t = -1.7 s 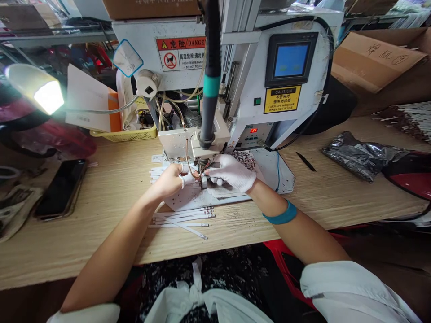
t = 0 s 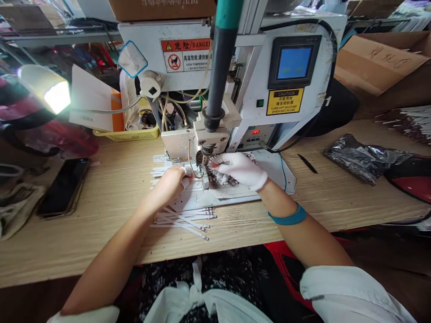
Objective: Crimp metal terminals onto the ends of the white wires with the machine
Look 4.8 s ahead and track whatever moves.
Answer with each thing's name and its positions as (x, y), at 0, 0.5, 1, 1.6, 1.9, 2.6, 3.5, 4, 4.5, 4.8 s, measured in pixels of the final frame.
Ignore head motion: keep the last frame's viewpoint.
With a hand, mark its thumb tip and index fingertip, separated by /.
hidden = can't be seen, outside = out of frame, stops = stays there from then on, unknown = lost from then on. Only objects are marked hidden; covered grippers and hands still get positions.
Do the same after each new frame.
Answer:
white flat wire: (188, 179) (196, 178) (196, 178) (197, 178) (195, 185) hidden hidden hidden hidden hidden
small metal terminal: (211, 167) (205, 174) (205, 174) (205, 174) (204, 185) hidden hidden hidden hidden hidden
left hand: (185, 180)/(190, 182) (200, 179)/(194, 185) (203, 181)/(201, 183) (198, 180)/(200, 182) (195, 190)/(191, 193) (185, 180)/(188, 182) (200, 180)/(193, 183) (200, 178)/(192, 185) (200, 180)/(197, 183) (203, 180)/(198, 185)
right hand: (213, 169)/(212, 167) (204, 173)/(203, 169) (205, 174)/(205, 168) (204, 176)/(207, 169) (220, 160)/(219, 159) (224, 163)/(219, 165) (212, 179)/(212, 178) (208, 172)/(206, 167) stops

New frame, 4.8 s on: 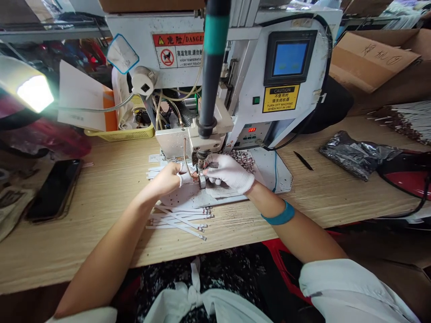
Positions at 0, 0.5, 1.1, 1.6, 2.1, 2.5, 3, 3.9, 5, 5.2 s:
white flat wire: hidden hidden hidden (190, 176) (192, 176) (193, 176) (193, 177) (192, 177) (179, 225) (179, 225)
small metal terminal: hidden hidden hidden (212, 167) (202, 172) (202, 172) (202, 172) (201, 174) hidden hidden
left hand: (200, 179)/(195, 184) (200, 179)/(196, 182) (185, 182)/(182, 183) (186, 178)/(186, 182) (197, 177)/(190, 183) (199, 178)/(193, 182) (199, 178)/(195, 182) (199, 178)/(192, 181) (190, 182)/(188, 184) (187, 181)/(188, 184)
right hand: (202, 173)/(203, 168) (201, 173)/(203, 165) (225, 170)/(221, 174) (212, 166)/(211, 167) (201, 173)/(203, 169) (201, 173)/(203, 169) (202, 173)/(204, 170) (204, 172)/(206, 166) (211, 172)/(213, 169) (211, 170)/(211, 166)

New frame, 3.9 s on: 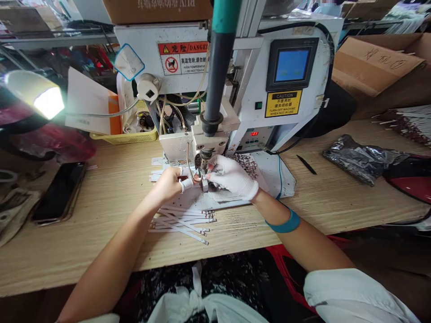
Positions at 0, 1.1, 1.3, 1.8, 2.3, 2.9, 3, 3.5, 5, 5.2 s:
white flat wire: (195, 180) (181, 229) (181, 229) (181, 229) (181, 229) (181, 229) (181, 229) (181, 229) hidden hidden
small metal terminal: hidden (215, 173) (212, 171) (204, 176) (205, 176) (206, 176) (206, 176) (205, 176) hidden hidden
left hand: (202, 182)/(195, 185) (192, 185)/(190, 187) (190, 184)/(190, 188) (200, 179)/(194, 186) (204, 180)/(198, 186) (203, 182)/(200, 185) (203, 182)/(200, 184) (203, 183)/(199, 184) stops

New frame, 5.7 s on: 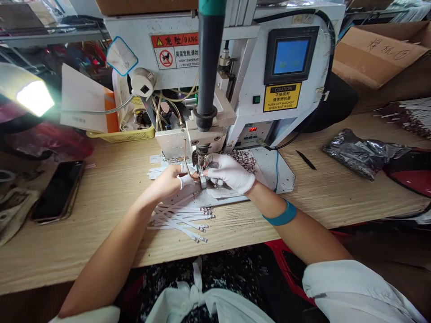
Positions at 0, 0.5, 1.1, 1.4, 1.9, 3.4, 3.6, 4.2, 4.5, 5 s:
white flat wire: (195, 178) (195, 177) (193, 183) (200, 197) hidden hidden hidden hidden hidden hidden
white flat wire: hidden hidden hidden hidden (183, 175) (194, 177) (194, 177) (195, 177) (195, 178) (199, 189)
small metal terminal: hidden hidden hidden hidden (205, 172) (203, 173) (203, 173) (203, 174) (203, 173) (210, 183)
left hand: (198, 180)/(197, 183) (202, 180)/(198, 181) (191, 186)/(188, 191) (185, 196)/(186, 201) (180, 178)/(185, 178) (199, 181)/(197, 183) (199, 180)/(198, 183) (200, 179)/(198, 182) (200, 179)/(198, 183) (187, 198)/(189, 202)
right hand: (202, 173)/(201, 167) (202, 173)/(203, 166) (213, 178)/(213, 179) (216, 186)/(214, 189) (206, 173)/(206, 171) (203, 174)/(204, 169) (203, 173)/(204, 169) (203, 173)/(204, 168) (202, 174)/(205, 167) (207, 182)/(211, 174)

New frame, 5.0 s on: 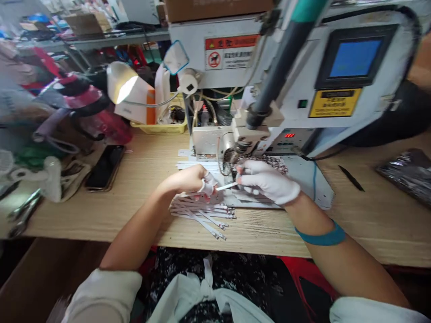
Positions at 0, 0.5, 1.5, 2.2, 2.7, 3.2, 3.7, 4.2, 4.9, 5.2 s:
white flat wire: (225, 187) (202, 207) hidden hidden hidden hidden hidden hidden hidden hidden
white flat wire: hidden hidden (211, 178) (217, 176) (218, 175) (221, 175) (220, 175) (215, 190) hidden hidden
small metal terminal: hidden hidden (238, 174) (234, 171) (229, 173) (228, 173) (229, 172) hidden hidden hidden
left hand: (212, 194)/(213, 197) (197, 184)/(200, 189) (210, 180)/(210, 181) (223, 178)/(214, 183) (224, 177)/(218, 182) (229, 178)/(224, 182) (228, 179)/(223, 182) (211, 191)/(210, 196) (203, 171)/(207, 174) (202, 171)/(210, 173)
right hand: (235, 181)/(239, 174) (231, 199)/(231, 195) (239, 173)/(242, 174) (234, 172)/(237, 171) (230, 173)/(231, 169) (230, 173)/(232, 169) (229, 174)/(233, 169) (239, 176)/(240, 176) (241, 174)/(236, 174) (238, 171)/(233, 172)

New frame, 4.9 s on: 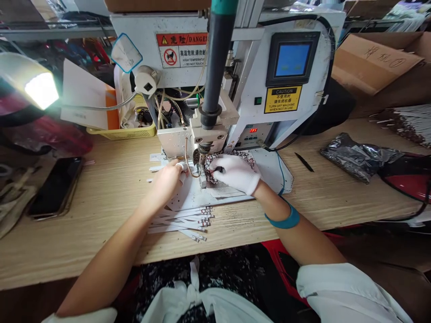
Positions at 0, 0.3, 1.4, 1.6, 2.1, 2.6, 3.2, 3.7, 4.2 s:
white flat wire: hidden (182, 171) (195, 176) (195, 175) (195, 176) (190, 177) (189, 200) hidden hidden
white flat wire: hidden hidden hidden hidden hidden hidden hidden (181, 171) (191, 178)
small metal terminal: hidden (207, 171) (203, 173) (203, 172) (203, 172) (203, 173) (199, 196) hidden hidden
left hand: (178, 174)/(183, 176) (177, 174)/(185, 175) (199, 178)/(193, 183) (199, 178)/(195, 181) (199, 178)/(196, 180) (191, 180)/(187, 184) (179, 209)/(185, 210) (178, 177)/(182, 179) (194, 179)/(188, 185)
right hand: (215, 172)/(211, 172) (213, 169)/(208, 170) (204, 173)/(206, 168) (204, 172)/(206, 168) (202, 172)/(204, 168) (204, 172)/(208, 166) (210, 168)/(213, 163) (219, 174)/(216, 175) (206, 171)/(209, 170)

